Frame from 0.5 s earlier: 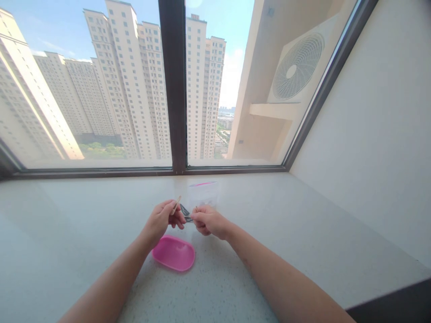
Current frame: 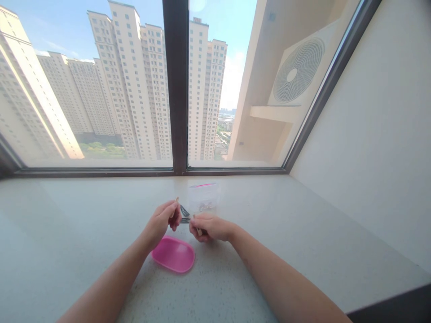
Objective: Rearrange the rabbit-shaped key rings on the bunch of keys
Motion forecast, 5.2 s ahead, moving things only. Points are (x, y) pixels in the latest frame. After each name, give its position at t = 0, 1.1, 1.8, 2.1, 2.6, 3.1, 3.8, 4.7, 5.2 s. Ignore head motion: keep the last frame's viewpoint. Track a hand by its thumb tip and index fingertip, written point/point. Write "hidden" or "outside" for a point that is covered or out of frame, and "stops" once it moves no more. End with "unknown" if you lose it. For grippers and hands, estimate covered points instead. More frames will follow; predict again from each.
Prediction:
small wooden clothespin: (176, 205) (182, 207) (176, 202) (180, 206) (183, 207) (186, 207) (187, 208) (185, 204) (185, 205)
small wooden clothespin: (196, 223) (195, 225) (193, 210) stops
left hand: (179, 204)/(179, 216) (187, 212)/(188, 212) (185, 209)/(184, 208) (186, 212)/(186, 212) (188, 215)/(188, 215) (189, 216)/(192, 213) (190, 217)/(193, 213) (185, 215)/(187, 195) (186, 216)/(189, 197)
right hand: (192, 224)/(197, 238) (198, 239)/(194, 237) (190, 220)/(190, 219) (191, 220)/(190, 218) (191, 217)/(191, 217) (194, 214)/(193, 215) (192, 213)/(194, 217) (193, 215)/(192, 215) (193, 218)/(189, 216)

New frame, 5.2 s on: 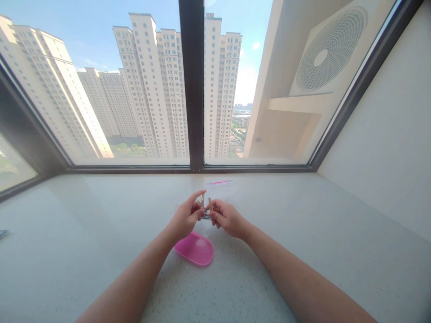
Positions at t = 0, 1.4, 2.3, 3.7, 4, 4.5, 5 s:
right hand: (211, 214)/(207, 211) (210, 215)/(207, 200) (209, 214)/(208, 197) (209, 222)/(208, 197) (210, 220)/(208, 196) (210, 222)/(208, 196) (210, 219)/(210, 197)

